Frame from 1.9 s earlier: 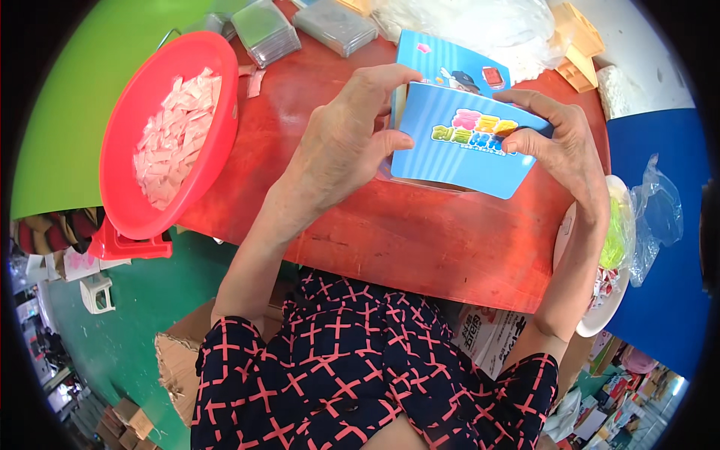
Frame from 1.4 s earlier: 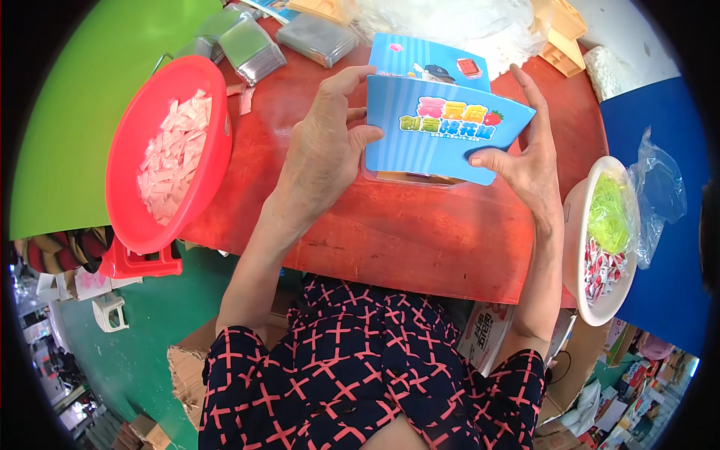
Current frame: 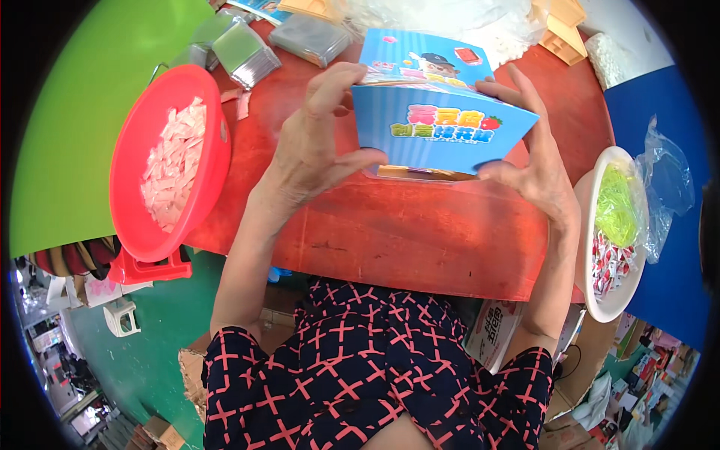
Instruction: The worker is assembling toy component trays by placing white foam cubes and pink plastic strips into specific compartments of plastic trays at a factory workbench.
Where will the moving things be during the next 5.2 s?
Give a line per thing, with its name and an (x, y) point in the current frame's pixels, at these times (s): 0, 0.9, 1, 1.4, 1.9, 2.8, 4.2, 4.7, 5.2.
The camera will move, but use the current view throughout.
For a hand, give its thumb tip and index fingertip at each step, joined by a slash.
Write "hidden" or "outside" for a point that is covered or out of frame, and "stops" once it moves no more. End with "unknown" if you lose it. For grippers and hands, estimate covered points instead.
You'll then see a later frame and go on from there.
blue printed display box: (433, 107) (423, 100) (428, 98) (422, 99) (422, 98) (433, 91) (426, 85) (416, 81) (423, 80)
left hand: (381, 155)/(357, 69) (401, 158)/(364, 111) (395, 165)/(357, 112) (387, 165)/(365, 120) (388, 162)/(364, 119) (401, 157)/(379, 100) (400, 158)/(371, 94) (410, 161)/(396, 121) (404, 165)/(390, 125)
right hand: (472, 182)/(510, 67) (459, 135)/(438, 53) (473, 135)/(443, 66) (480, 120)/(441, 51) (487, 124)/(445, 53) (447, 142)/(441, 92) (437, 191)/(436, 103) (441, 164)/(424, 110) (457, 159)/(416, 118)

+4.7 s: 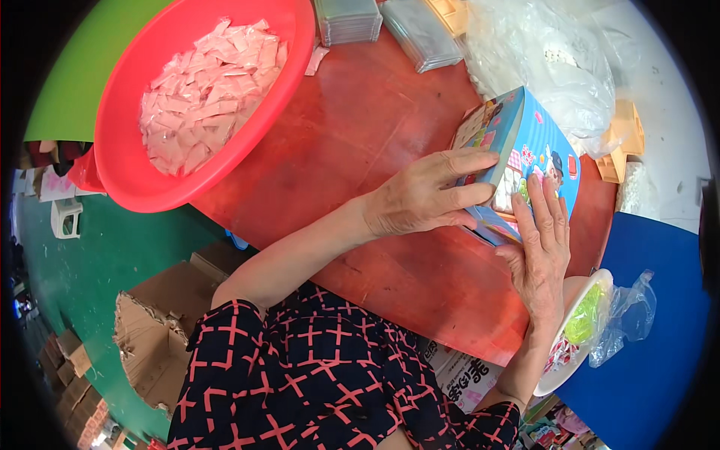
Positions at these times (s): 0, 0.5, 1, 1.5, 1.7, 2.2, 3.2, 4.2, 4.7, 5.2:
blue printed display box: (520, 163) (522, 163) (511, 176) (509, 173) (490, 177) (477, 185) (502, 199) (290, 264) (113, 343) (162, 338)
left hand: (468, 222)/(488, 191) (462, 224)/(481, 190) (456, 221)/(485, 193) (509, 209)/(548, 183) (490, 220)/(527, 188) (492, 237)/(523, 196) (503, 178)/(481, 136) (256, 361)/(197, 262) (147, 401)/(134, 370) (173, 361)/(166, 357)
right hand: (497, 244)/(511, 193) (503, 238)/(499, 192) (504, 270)/(557, 224) (499, 262)/(539, 221) (531, 271)/(554, 225) (531, 155)/(548, 136) (551, 213)/(558, 187) (328, 344)/(361, 269) (200, 328)/(166, 304) (241, 323)/(225, 298)

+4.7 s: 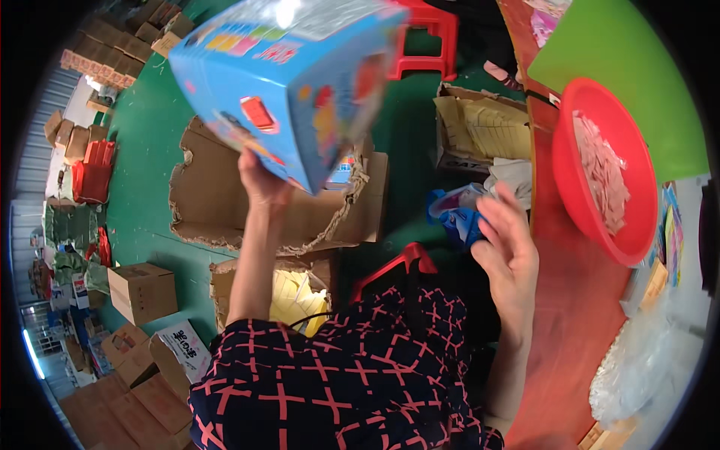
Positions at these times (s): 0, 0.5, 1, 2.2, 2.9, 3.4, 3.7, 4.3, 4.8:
blue printed display box: (295, 79) (276, 140) (288, 159) (291, 164) (289, 157) (305, 156) (305, 156) (305, 156) hidden
large torn cardboard carton: (264, 186) (264, 186) (264, 186) (283, 177) (283, 180) (311, 180) (292, 171) (299, 176) hidden
left hand: (237, 146)/(264, 116) (259, 162)/(255, 150) (272, 185)/(269, 179) (280, 176)/(283, 177) (296, 176)/(299, 185) (337, 249)/(329, 227) (337, 233)/(325, 228) (310, 222)/(322, 217) (417, 100)/(428, 95)
right hand: (475, 248)/(487, 199) (452, 273)/(455, 243) (449, 281)/(453, 255) (367, 229)/(372, 229) (452, 342)/(464, 321) (485, 372)/(492, 357) (492, 359)/(497, 350) (493, 363)/(496, 361) (487, 351)/(493, 348)

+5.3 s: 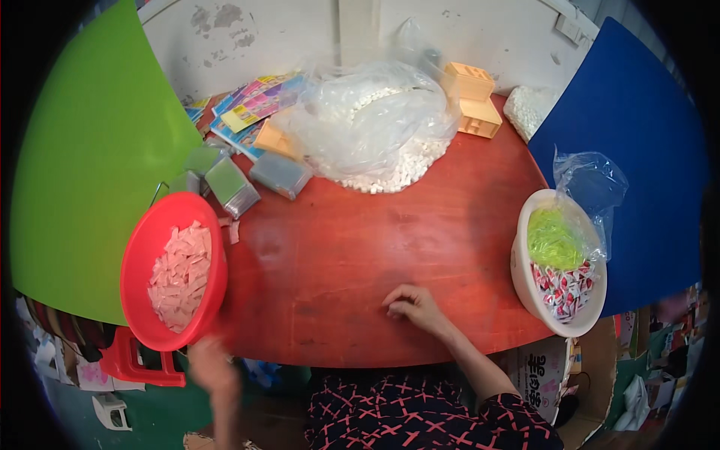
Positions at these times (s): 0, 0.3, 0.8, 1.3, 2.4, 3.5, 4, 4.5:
stack of beige plastic trays: (468, 81) (468, 81) (469, 81) (498, 135) (452, 209) (448, 213) (408, 256) (392, 258)
tall stack of beige plastic trays: hidden hidden hidden (482, 93) (479, 96) (479, 115) stops
left hand: (212, 344)/(214, 338) (440, 247)/(444, 241) (458, 267)/(462, 259) (457, 253)/(461, 249) (454, 256)/(458, 250) (432, 228)/(426, 212) (408, 264)/(404, 238) (404, 299)/(373, 250)
right hand: (391, 305)/(386, 304) (468, 176)/(466, 174) (483, 92)/(479, 83) (501, 151)/(498, 144) (491, 124)/(497, 102) (465, 214)/(469, 206) (416, 264)/(412, 255) (397, 279)/(396, 269)

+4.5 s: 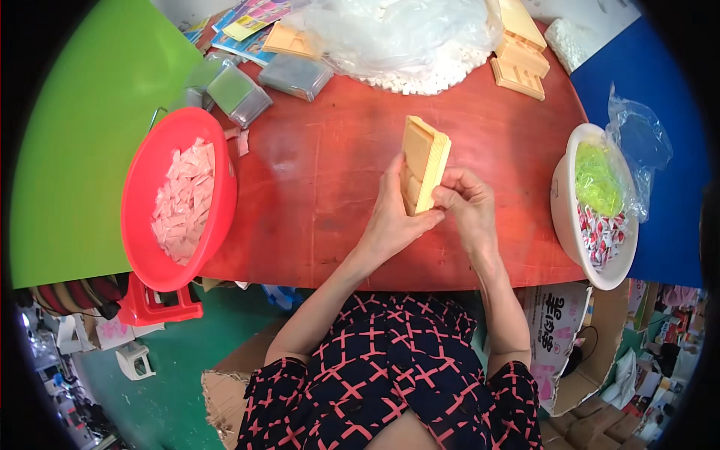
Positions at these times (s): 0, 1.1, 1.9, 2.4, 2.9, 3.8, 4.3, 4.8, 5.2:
stack of beige plastic trays: (424, 164) (426, 170) (419, 164) (381, 163) (377, 163) (337, 173) (276, 207) (326, 151) (404, 166)
beige compartment tray: hidden (506, 151) (527, 156) stops
beige compartment tray: hidden hidden (480, 147) (480, 147) (480, 147) (480, 147) (480, 147) (488, 139) (475, 132)
beige compartment tray: hidden hidden hidden (440, 153) (445, 152) (445, 152) (445, 152) (447, 144) (437, 139)
beige compartment tray: hidden hidden hidden hidden hidden hidden (348, 154) (317, 148) (317, 148)
left hand: (436, 213)/(400, 154) (445, 206)/(411, 153) (439, 207)/(398, 149) (408, 198)/(366, 148) (402, 208)/(364, 150) (366, 214)/(328, 161) (285, 233)/(285, 196) (319, 160)/(332, 151) (399, 189)/(397, 164)
right hand: (431, 190)/(429, 177) (496, 162)/(497, 158) (457, 175)/(455, 172) (448, 171)/(451, 165) (400, 186)/(394, 184) (362, 191)/(357, 190) (329, 173)/(335, 157) (428, 188)/(443, 151) (503, 186)/(528, 162)

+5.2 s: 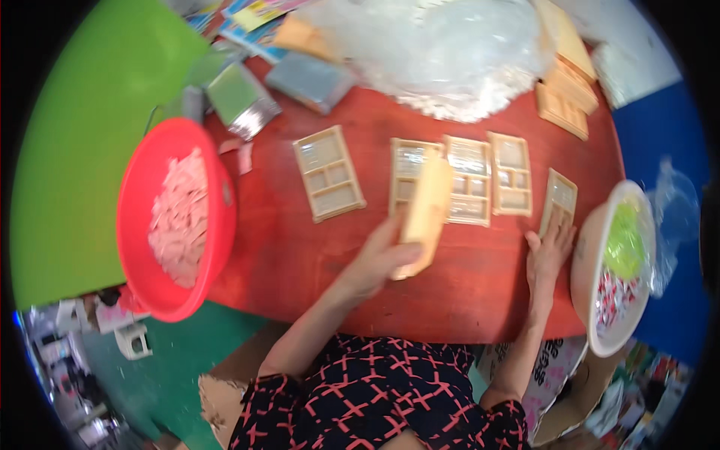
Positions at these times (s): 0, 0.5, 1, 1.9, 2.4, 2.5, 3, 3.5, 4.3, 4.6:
stack of beige plastic trays: (425, 214) (447, 210) (452, 243) (440, 240) (446, 247) (419, 248) (411, 241) (385, 251) (321, 265) (323, 262)
beige compartment tray: (558, 206) (544, 196) stops
beige compartment tray: hidden hidden (520, 276) (534, 286) stops
left hand: (416, 245)/(417, 204) (445, 265)/(425, 197) (459, 294)/(442, 221) (444, 291)/(432, 239) (440, 301)/(430, 247) (422, 297)/(411, 246) (412, 298)/(400, 275) (389, 290)/(387, 286) (294, 273)/(293, 276) (287, 265)/(284, 266)
right hand: (525, 230)/(556, 208) (449, 250)/(446, 244) (517, 292)/(522, 289) (490, 286)/(493, 282) (459, 277)/(456, 277) (455, 285)/(453, 284) (422, 276)/(418, 274) (400, 275)/(398, 277) (381, 295)/(383, 290) (392, 290)/(403, 276)

